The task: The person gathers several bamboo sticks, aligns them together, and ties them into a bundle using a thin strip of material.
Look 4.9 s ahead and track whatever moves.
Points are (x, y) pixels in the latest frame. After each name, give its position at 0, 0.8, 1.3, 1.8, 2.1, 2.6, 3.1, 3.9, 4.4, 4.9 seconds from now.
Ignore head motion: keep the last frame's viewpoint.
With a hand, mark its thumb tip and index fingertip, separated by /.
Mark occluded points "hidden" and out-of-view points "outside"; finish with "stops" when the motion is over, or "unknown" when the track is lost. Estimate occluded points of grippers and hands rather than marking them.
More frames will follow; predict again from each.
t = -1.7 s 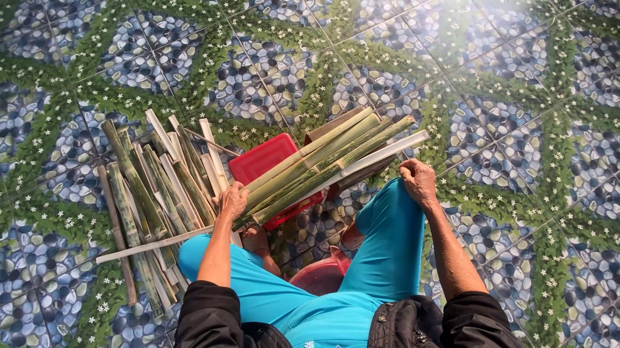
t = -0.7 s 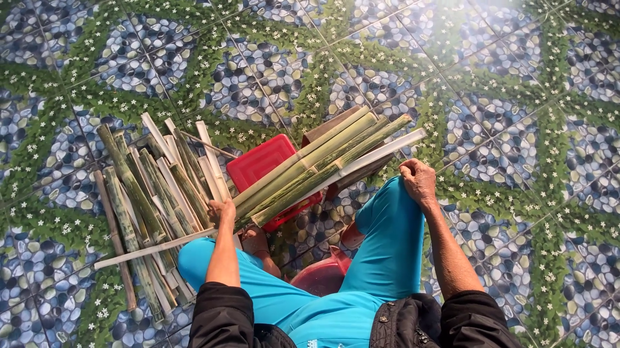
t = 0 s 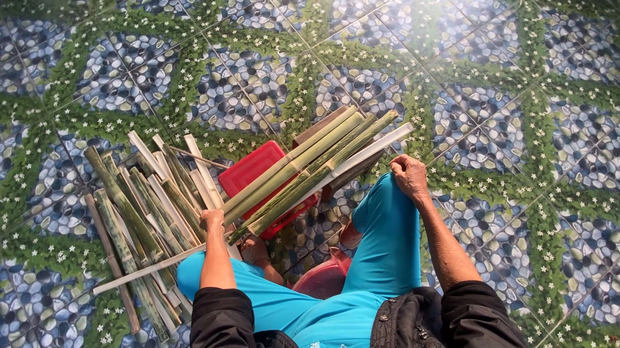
dark green mottled bamboo slat: (325, 170) (325, 170) (325, 170) (325, 170) (325, 170) (325, 170) (321, 169) (319, 168) (318, 167) (313, 162)
left hand: (220, 216)/(217, 210) (218, 219)/(203, 223) (226, 229)/(223, 229) (222, 230)/(220, 228) (218, 228)/(218, 226) (215, 227)/(210, 229) (239, 227)/(235, 230) (248, 216)/(245, 223) (258, 224)/(248, 215) (253, 213)/(244, 217)

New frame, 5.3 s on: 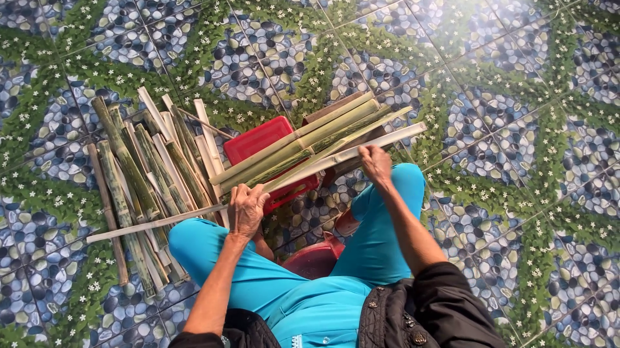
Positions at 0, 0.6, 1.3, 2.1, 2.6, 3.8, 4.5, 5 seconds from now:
pale bamboo slat: (336, 159) (336, 159) (336, 159) (336, 159) (347, 179) (345, 194) (370, 177) (454, 173)
dark green mottled bamboo slat: (331, 150) (340, 143) (322, 165) (315, 169) (317, 166) stops
left hand: (270, 195)/(261, 191) (263, 211)/(256, 200) (271, 207)/(259, 195) (271, 205)/(260, 196) (267, 206)/(257, 199) (261, 207)/(248, 198) (250, 202)/(234, 200) (240, 199)/(222, 205)
right hand: (360, 147)/(361, 152) (336, 150)/(338, 146) (324, 175)/(326, 172) (332, 168)/(332, 164) (339, 178)/(343, 182) (340, 193)/(343, 192) (363, 178)/(360, 172) (449, 181)/(449, 170)

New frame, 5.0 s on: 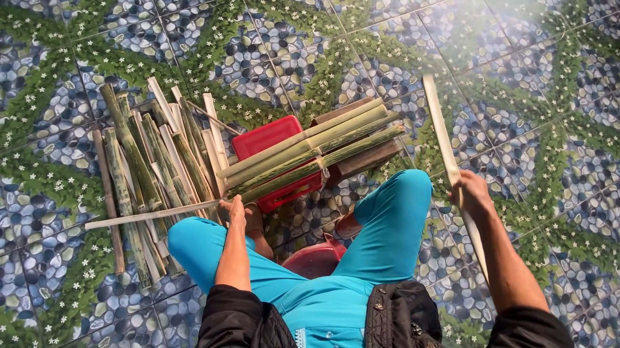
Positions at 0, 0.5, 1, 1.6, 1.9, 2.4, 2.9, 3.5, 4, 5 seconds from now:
pale bamboo slat: (455, 181) (448, 210) (444, 211) (437, 212) (432, 212) (428, 210) (426, 208) (426, 216) (435, 154) (316, 166)
left hand: (240, 194)/(222, 199) (238, 193)/(222, 199) (236, 192)/(221, 198) (230, 199)/(224, 199) (224, 198)/(225, 193) (226, 199)/(221, 194) (230, 204)/(232, 205) (235, 199)/(223, 198) (249, 168)/(254, 162) (236, 196)/(252, 192)
right hand: (450, 189)/(451, 178) (451, 224)/(448, 211) (446, 222)/(444, 210) (439, 226)/(438, 211) (435, 226)/(434, 213) (430, 224)/(429, 210) (428, 222)/(427, 208) (426, 223)/(425, 209) (453, 169)/(450, 164) (359, 164)/(361, 165)

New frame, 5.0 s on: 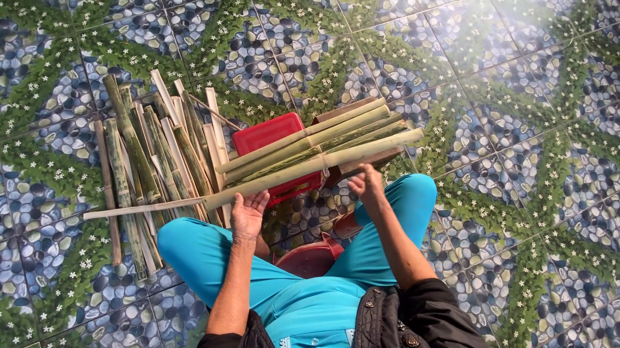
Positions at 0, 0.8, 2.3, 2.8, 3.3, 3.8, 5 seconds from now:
left hand: (235, 192)/(251, 189) (249, 201)/(264, 198) (236, 198)/(239, 201) (233, 193)/(238, 194) (231, 188)/(238, 192) (228, 187)/(242, 191) (305, 228)/(305, 224)
right hand: (359, 164)/(362, 165) (340, 167)/(344, 168) (333, 174)/(340, 167) (333, 176)/(341, 166) (329, 175)/(344, 164) (331, 178)/(342, 167) (318, 226)/(316, 226)

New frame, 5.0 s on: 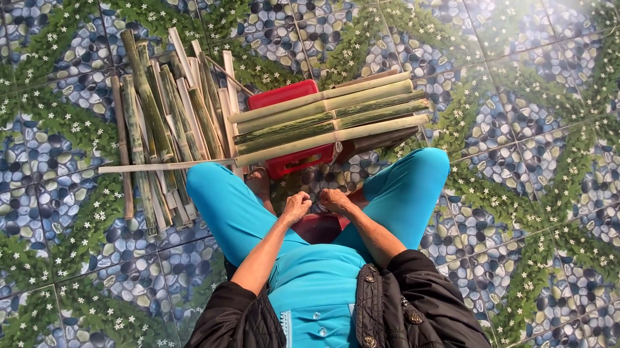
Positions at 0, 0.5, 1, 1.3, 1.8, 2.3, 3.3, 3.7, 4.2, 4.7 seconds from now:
left hand: (309, 202)/(309, 198) (307, 202)/(308, 199) (308, 202)/(309, 199) (308, 202)/(309, 199) (309, 202)/(311, 200) (310, 202)/(311, 197) (311, 192)/(310, 195) (275, 175)/(246, 167) (308, 212)/(309, 208) (310, 207)/(313, 200)
right hand: (322, 200)/(320, 200) (322, 201)/(319, 201) (322, 202)/(319, 200) (322, 202)/(319, 201) (321, 203)/(318, 201) (316, 203)/(312, 202) (299, 204)/(304, 172) (307, 159)/(333, 126) (315, 205)/(316, 201) (311, 210)/(312, 203)

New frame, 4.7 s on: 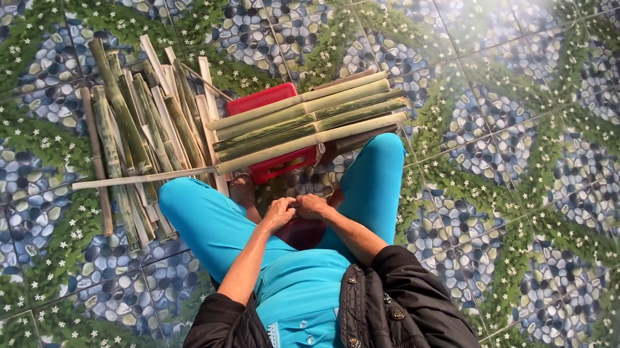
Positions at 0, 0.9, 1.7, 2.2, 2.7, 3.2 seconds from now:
left hand: (294, 209)/(297, 201) (301, 195)/(294, 204) (295, 200)/(296, 204) (294, 202)/(295, 201) (297, 203)/(298, 209) (293, 214)/(298, 215)
right hand: (296, 212)/(296, 205) (278, 209)/(277, 195) (286, 202)/(287, 199) (286, 208)/(286, 197) (296, 204)/(294, 206) (301, 214)/(302, 215)

